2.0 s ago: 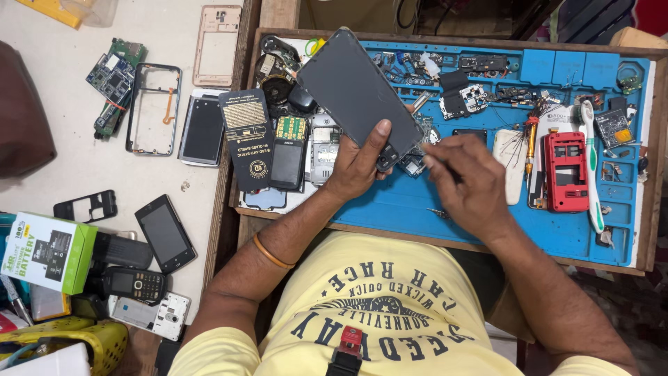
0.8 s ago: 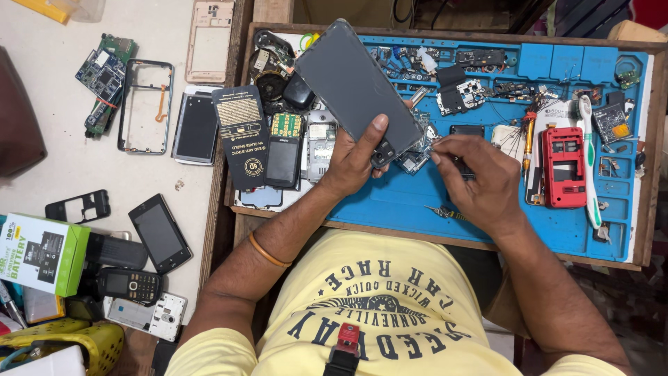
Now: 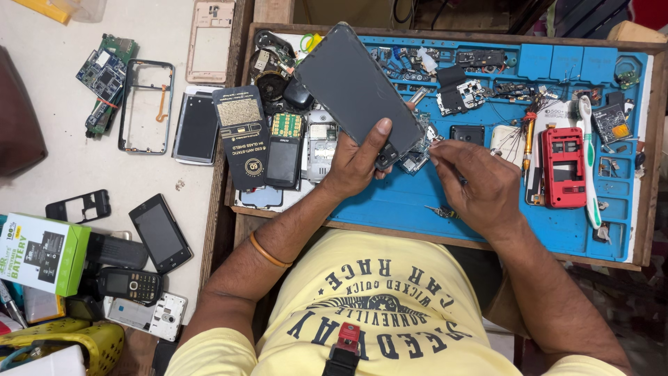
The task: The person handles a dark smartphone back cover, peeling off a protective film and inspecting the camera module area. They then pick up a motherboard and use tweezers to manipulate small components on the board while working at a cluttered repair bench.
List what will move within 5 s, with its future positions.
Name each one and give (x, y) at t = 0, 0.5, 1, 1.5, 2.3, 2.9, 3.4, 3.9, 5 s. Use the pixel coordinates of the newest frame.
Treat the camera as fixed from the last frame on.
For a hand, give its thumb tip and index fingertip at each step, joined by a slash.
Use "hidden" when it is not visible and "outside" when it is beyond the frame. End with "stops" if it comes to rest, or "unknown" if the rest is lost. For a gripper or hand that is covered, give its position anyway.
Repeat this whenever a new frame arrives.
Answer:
smartphone back cover, dark inside and pale blue outside: (359, 95) (363, 96) (382, 103) (399, 123) (433, 124) (444, 118) (459, 137) (455, 148) (445, 158)
left hand: (385, 122)/(410, 112) (387, 122)/(413, 114) (399, 141)/(406, 156) (397, 128)/(396, 144) (365, 106)/(380, 115) (368, 106)/(383, 107) (417, 170)/(419, 161) (423, 172)/(426, 180) (409, 191)/(438, 159)
right hand: (433, 158)/(437, 150) (448, 151)/(445, 138) (440, 158)/(440, 142) (465, 143)/(455, 143) (508, 122)/(499, 131) (479, 140)/(470, 136) (508, 123)/(501, 126) (538, 119)/(499, 142) (500, 129)/(484, 152)

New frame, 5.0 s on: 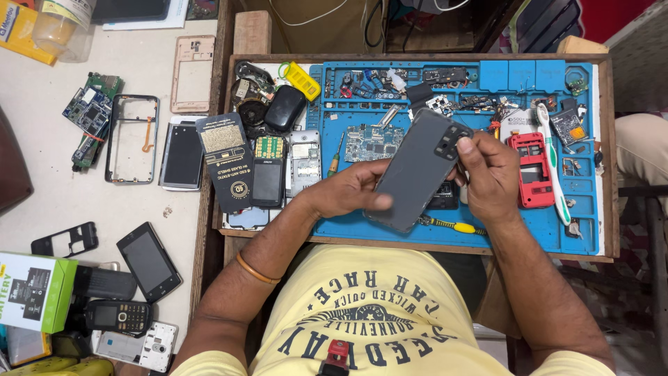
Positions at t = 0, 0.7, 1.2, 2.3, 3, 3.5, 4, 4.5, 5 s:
smartphone back cover, dark inside and pale blue outside: (419, 170) (396, 149) (399, 153) (388, 187) (392, 196) (398, 194) (403, 194) (420, 197) (412, 195)
metal tweezers: hidden (429, 138) (444, 167) hidden hidden hidden hidden hidden hidden
left hand: (388, 203)/(413, 172) (384, 160)/(395, 156) (388, 165)/(397, 160) (369, 140)/(374, 140) (370, 138)/(368, 157) (357, 129)/(372, 141) (379, 144)/(382, 142) (383, 157)/(379, 152) (368, 144)/(366, 148)
right hand: (465, 141)/(453, 163) (441, 154)/(430, 150) (422, 172)/(425, 164) (412, 181)/(414, 182) (415, 175)/(418, 178) (421, 171)/(421, 176) (424, 169)/(424, 169) (429, 163)/(425, 164) (429, 159)/(425, 164)

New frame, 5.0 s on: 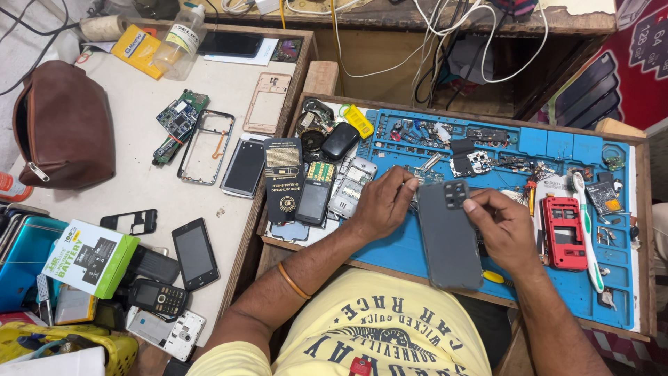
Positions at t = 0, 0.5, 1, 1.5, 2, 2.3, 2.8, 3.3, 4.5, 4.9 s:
smartphone back cover, dark inside and pale blue outside: (449, 235) (444, 207) (447, 220) (431, 211) (425, 217) (425, 219) (422, 220) (422, 221) (440, 211) (445, 212)
left hand: (413, 182)/(410, 185) (434, 205)/(422, 202) (436, 236)/(451, 201) (412, 186)/(453, 206) (418, 190)/(443, 222) (421, 195)/(448, 226) (424, 204)/(450, 228) (425, 214)/(451, 225) (435, 257)/(451, 187) (436, 263)/(454, 190)
right hand: (468, 204)/(463, 208) (478, 197)/(470, 198) (475, 199)/(468, 195) (465, 205)/(461, 202) (482, 193)/(475, 193) (483, 198)/(476, 195) (477, 200)/(473, 195) (471, 203)/(472, 196) (445, 249)/(457, 179) (442, 238)/(457, 187)

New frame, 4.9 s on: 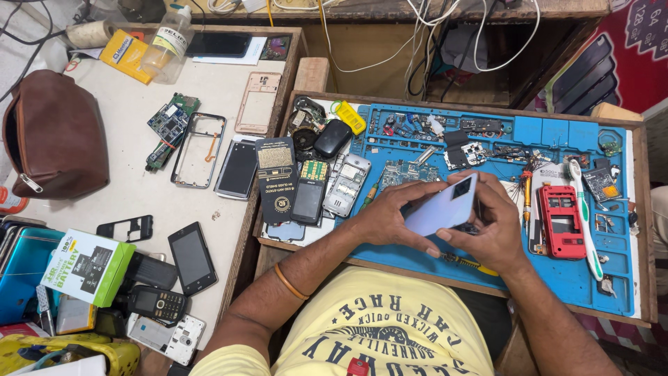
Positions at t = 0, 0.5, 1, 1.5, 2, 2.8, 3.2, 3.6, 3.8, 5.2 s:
smartphone back cover, dark inside and pale blue outside: (440, 208) (458, 204) (458, 206) (447, 171) (444, 182) (475, 189) (481, 187) (471, 170) (432, 136) (393, 155)
metal tweezers: hidden hidden hidden hidden hidden (507, 227) (509, 225) (504, 225) hidden (427, 217)
left hand: (433, 259)/(449, 185) (436, 255)/(448, 183) (427, 220)/(436, 202) (423, 193)/(419, 177) (426, 205)/(423, 193) (420, 198)/(437, 203) (428, 215)/(437, 206) (422, 204)/(430, 195) (408, 183)/(412, 173) (409, 200)/(414, 144)
right hand: (439, 234)/(452, 182) (466, 226)/(475, 174) (481, 229)/(469, 190) (461, 198)/(461, 191) (465, 195)/(462, 197) (517, 178)/(528, 180) (519, 179)/(536, 184) (506, 184)/(519, 185) (461, 206)/(465, 192) (420, 217)/(430, 217)

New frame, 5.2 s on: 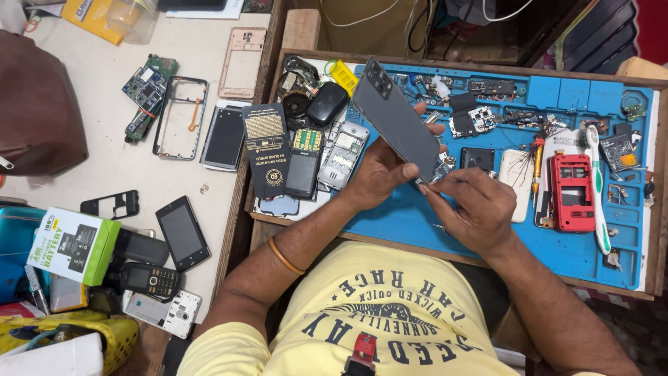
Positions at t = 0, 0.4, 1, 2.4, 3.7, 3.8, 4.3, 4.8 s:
smartphone back cover, dark inside and pale blue outside: (397, 120) (398, 111) (404, 99) (453, 140) (458, 144) (459, 145) (454, 131) (451, 131)
left hand: (415, 170)/(420, 108) (380, 136)/(431, 115) (354, 113)/(424, 121) (399, 144)/(440, 171) (417, 154)/(421, 161) (415, 154)/(424, 163) (409, 145)/(419, 153) (417, 156)/(417, 157)
right hand: (425, 188)/(437, 187) (424, 190)/(435, 186) (452, 189)/(432, 168) (468, 164)/(459, 169) (473, 161)/(469, 169) (476, 159)/(471, 169) (469, 163)/(464, 169) (469, 161)/(464, 166)

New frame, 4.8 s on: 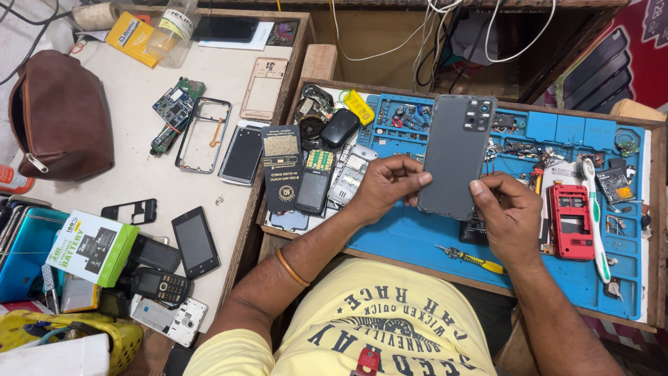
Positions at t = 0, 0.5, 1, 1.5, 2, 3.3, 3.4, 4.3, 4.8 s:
smartphone back cover, dark inside and pale blue outside: (457, 157) (463, 154) (468, 149) (471, 148) (471, 162) (430, 193) (432, 190) (461, 177) (478, 192)
left hand: (424, 179)/(425, 180) (429, 186)/(431, 183) (427, 178)/(428, 185) (423, 177)/(436, 175) (430, 185)/(425, 195) (395, 150)/(403, 157) (394, 149)/(404, 155) (397, 151)/(399, 155) (411, 161)/(410, 167)
right hand: (474, 185)/(469, 189) (486, 179)/(481, 186) (481, 181)/(473, 188) (480, 183)/(476, 188) (460, 197)/(454, 188) (446, 219)/(446, 220) (452, 214)/(451, 216) (472, 201)/(468, 194) (445, 205)/(450, 191)

